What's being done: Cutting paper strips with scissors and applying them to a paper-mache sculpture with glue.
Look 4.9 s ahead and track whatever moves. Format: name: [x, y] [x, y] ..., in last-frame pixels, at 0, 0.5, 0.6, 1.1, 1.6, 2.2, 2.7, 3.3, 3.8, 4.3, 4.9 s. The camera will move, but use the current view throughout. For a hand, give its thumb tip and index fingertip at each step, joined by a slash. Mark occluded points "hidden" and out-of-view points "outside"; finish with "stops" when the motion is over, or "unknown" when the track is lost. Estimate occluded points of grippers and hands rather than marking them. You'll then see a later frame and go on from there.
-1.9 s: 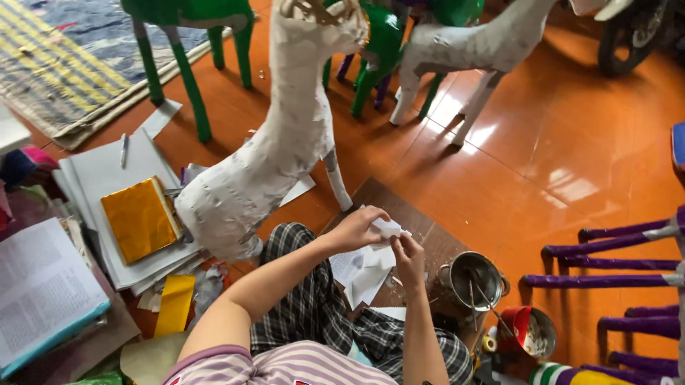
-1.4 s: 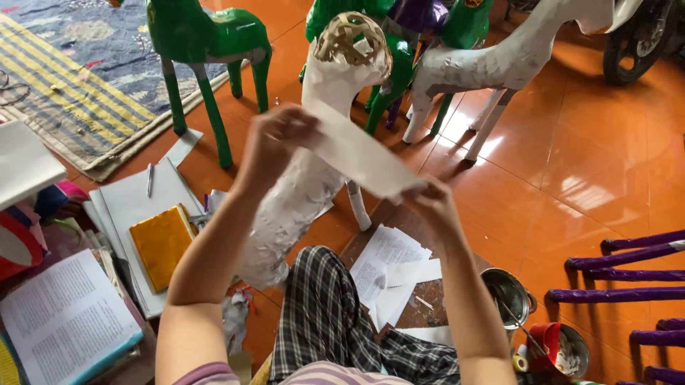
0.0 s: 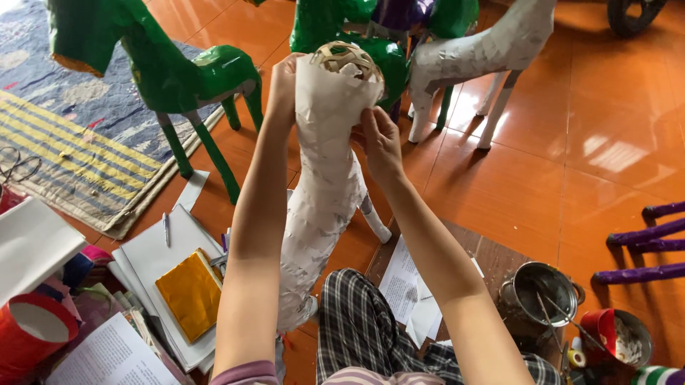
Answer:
white paper-mache horse with gold muzzle: [324, 187] [324, 187] [324, 187] [324, 187] [301, 216] [335, 182] [521, 196] [488, 209] [488, 220] [490, 231] [490, 231]
white paper strip: [470, 275] [470, 275] [470, 275] [470, 275] [470, 275] [470, 275] [470, 275] [470, 275] [470, 275] [441, 278] [428, 285]
left hand: [316, 62]/[316, 66] [304, 70]/[302, 64] [298, 70]/[295, 62] [270, 99]/[266, 88] [370, 226]/[353, 220] [409, 212]/[399, 210] [455, 250]/[468, 218] [429, 254]/[436, 221] [424, 246]/[431, 216] [393, 297]/[385, 293] [404, 305]/[401, 300]
right hand: [365, 111]/[359, 121] [364, 103]/[355, 108] [363, 104]/[355, 108] [388, 147]/[384, 148] [500, 345]/[488, 336] [491, 307]/[488, 296] [493, 261]/[496, 250] [479, 268]/[498, 252] [476, 266]/[504, 248] [398, 307]/[399, 291] [461, 323]/[461, 319]

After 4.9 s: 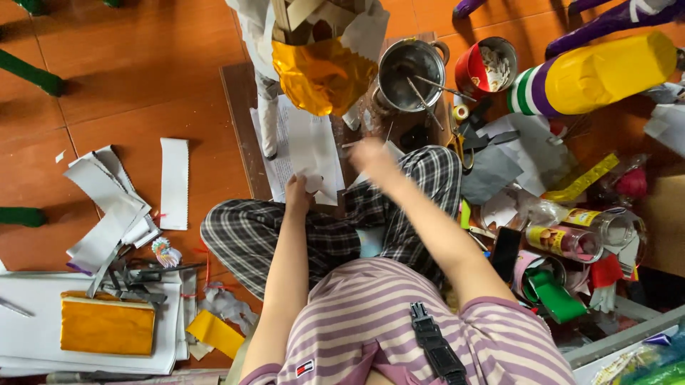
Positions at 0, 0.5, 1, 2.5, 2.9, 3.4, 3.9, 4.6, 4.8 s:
white paper strip: [305, 150] [311, 149] [301, 147] [299, 150] [320, 158] [318, 157] [320, 157] [317, 175] [332, 205]
thin glue brush: [424, 103] [393, 103] [394, 168] [336, 190] [316, 149] [311, 147] [412, 112] [416, 106] [416, 106]
left hand: [304, 174]/[301, 169] [318, 186]/[308, 166] [312, 169]/[304, 170] [308, 170]/[304, 175] [323, 182]/[319, 187] [321, 180]/[317, 185] [341, 172]/[322, 155] [310, 156]/[301, 136] [313, 167]/[307, 156]
right hand: [354, 163]/[352, 158] [393, 138]/[396, 123] [397, 164]/[389, 161] [372, 223]/[362, 208] [339, 174]/[332, 161] [336, 174]/[327, 159] [421, 146]/[425, 127] [348, 140]/[347, 143] [366, 150]/[364, 153]

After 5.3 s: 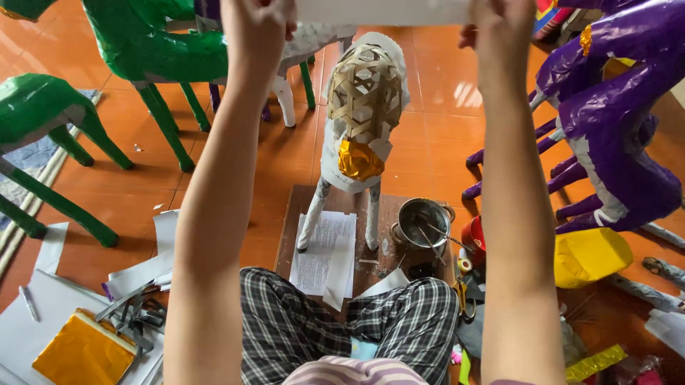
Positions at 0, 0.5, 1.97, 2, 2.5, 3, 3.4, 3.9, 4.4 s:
white paper strip: [383, 11] [364, 45] [364, 55] [364, 55] [362, 54] hidden hidden hidden hidden
thin glue brush: [430, 244] [430, 244] [430, 244] [430, 244] [430, 244] [430, 244] [430, 244] [421, 238] [401, 242]
left hand: outside/[279, 33] [295, 67]/[311, 64] [325, 96]/[341, 93] [324, 97]/[340, 92] [321, 107]/[312, 76] [280, 140]/[283, 108] [320, 286]/[313, 276] [334, 307]/[317, 295] [324, 295]/[324, 290]
right hand: [473, 3]/[473, 10] [435, 72]/[419, 65] [405, 102]/[383, 96] [404, 102]/[382, 93] [409, 113]/[402, 87] [418, 170]/[413, 144] [339, 318]/[345, 297] [427, 262]/[428, 246] [397, 268]/[392, 264]

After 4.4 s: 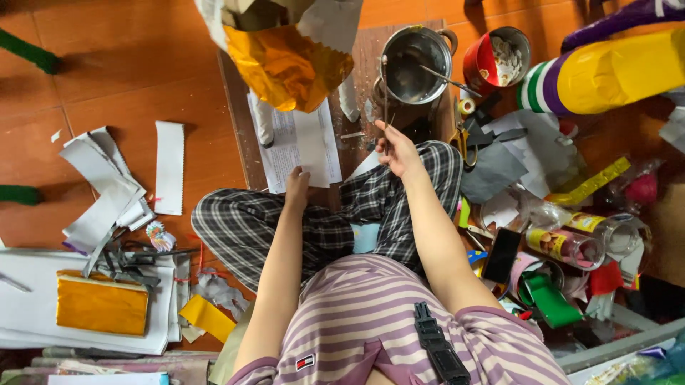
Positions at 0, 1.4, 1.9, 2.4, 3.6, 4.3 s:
white paper strip: [311, 148] [302, 139] [307, 152] [308, 152] [298, 198] hidden
thin glue brush: [385, 94] [336, 199] [315, 143] [334, 134] [421, 97] [421, 97]
left hand: [307, 173]/[305, 165] [320, 166]/[313, 163] [310, 168]/[309, 169] [314, 174]/[313, 176] [244, 155]/[236, 147] unknown
right hand: [384, 127]/[377, 122] [357, 213]/[347, 203] [334, 173]/[324, 161] [352, 165]/[343, 149] [449, 80]/[443, 82] unknown

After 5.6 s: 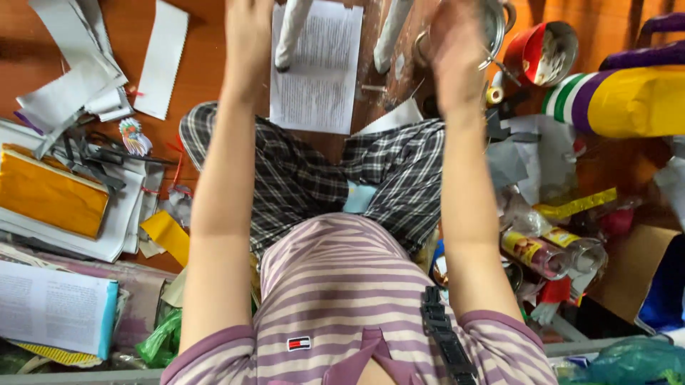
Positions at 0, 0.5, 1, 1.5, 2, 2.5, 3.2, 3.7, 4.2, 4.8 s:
white paper strip: [393, 118] [382, 121] [398, 101] [393, 120] [391, 115] [375, 93] [334, 101] [344, 92] [341, 86] [342, 95]
thin glue brush: [472, 67] [472, 67] [472, 67] [478, 52] [437, 71] [438, 85] [344, 88] [351, 131] [355, 152] [344, 76]
left hand: outside [327, 125]/[329, 119] [378, 128]/[374, 117] [375, 117]/[368, 117] [370, 122]/[366, 115] [375, 112]/[374, 107] [326, 106]/[321, 107] [337, 108]/[334, 113] [334, 99]/[334, 104] [337, 106]/[330, 109]
right hand: [473, 22]/outside [411, 103]/[420, 88] [418, 94]/[420, 85] [455, 78]/[463, 69] [431, 103]/[440, 87] [443, 90]/[431, 88] [370, 120]/[362, 105] [374, 165]/[369, 151] [372, 172]/[366, 164] [361, 111]/[351, 98]

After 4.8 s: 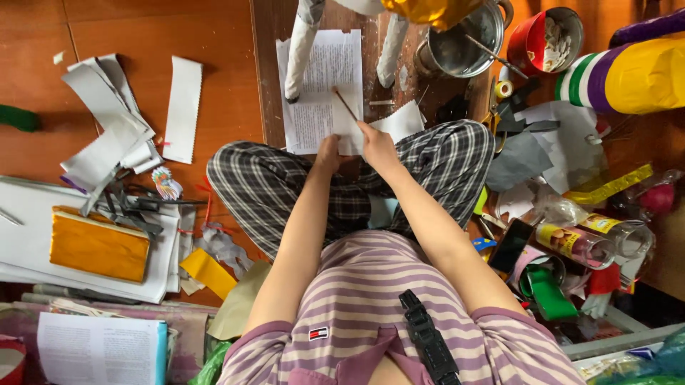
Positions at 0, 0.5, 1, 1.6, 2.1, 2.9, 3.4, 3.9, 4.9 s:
white paper strip: [346, 120] [344, 118] [368, 124] [375, 118] outside outside outside outside hidden
white paper strip: [398, 123] [398, 123] [398, 123] [398, 123] [398, 123] [398, 123] [398, 123] [398, 123] [394, 137]
thin glue brush: [346, 106] [345, 106] [469, 77] [530, 138] [530, 138] hidden hidden hidden [470, 72]
left hand: [342, 132]/[336, 135] [342, 130]/[333, 136] [355, 119]/[364, 119] [374, 126]/[346, 77] unknown
right hand: [366, 135]/[355, 124] [364, 138]/[354, 124] [468, 114]/[472, 101] [413, 118]/[410, 118] outside outside outside unknown

